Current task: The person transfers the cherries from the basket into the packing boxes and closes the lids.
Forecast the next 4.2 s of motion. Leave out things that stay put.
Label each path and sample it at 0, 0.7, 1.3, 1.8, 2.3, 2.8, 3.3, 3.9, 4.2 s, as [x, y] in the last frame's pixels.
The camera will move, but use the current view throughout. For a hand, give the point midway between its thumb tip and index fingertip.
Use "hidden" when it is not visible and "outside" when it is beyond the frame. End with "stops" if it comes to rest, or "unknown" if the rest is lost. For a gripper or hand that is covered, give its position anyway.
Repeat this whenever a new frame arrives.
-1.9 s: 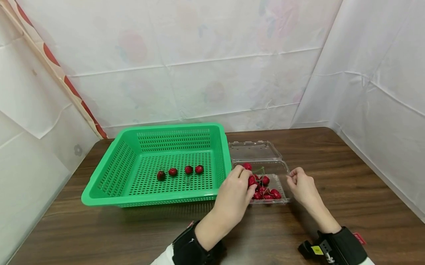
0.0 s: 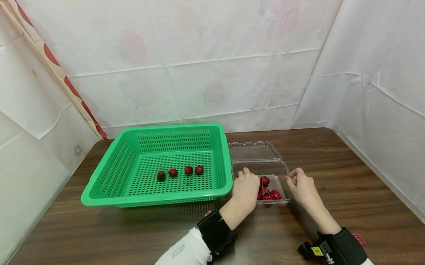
left hand: [245, 181] [249, 184] [252, 189] [244, 193] [224, 183] [206, 172] [198, 165] [195, 163] [195, 165]

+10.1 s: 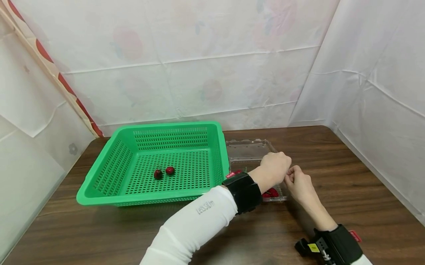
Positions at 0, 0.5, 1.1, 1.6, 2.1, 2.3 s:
left hand: [278, 173] [279, 180] [278, 185] [277, 185] [278, 176] [275, 169]

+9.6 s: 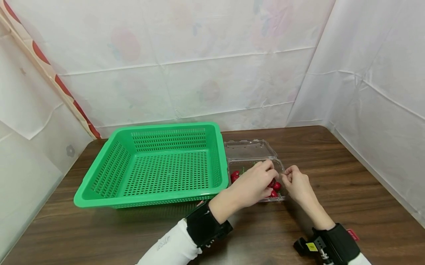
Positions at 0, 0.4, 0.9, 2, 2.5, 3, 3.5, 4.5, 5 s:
clear plastic clamshell box: [254, 172] [254, 172] [255, 172] [254, 172] [255, 173] [256, 174] [259, 180] [263, 186] [266, 186]
left hand: [270, 186] [271, 189] [270, 193] [271, 193] [269, 195] [251, 202] [237, 212] stops
right hand: [281, 176] [281, 176] [281, 176] [281, 175] [280, 176] [283, 178] [289, 183] [292, 193] [290, 189]

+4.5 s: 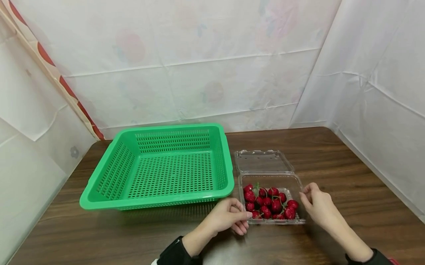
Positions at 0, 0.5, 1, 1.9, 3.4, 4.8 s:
clear plastic clamshell box: [268, 188] [271, 188] [272, 188] [272, 188] [273, 181] [276, 196]
right hand: [298, 194] [296, 191] [293, 170] [282, 163] [289, 154] [302, 175]

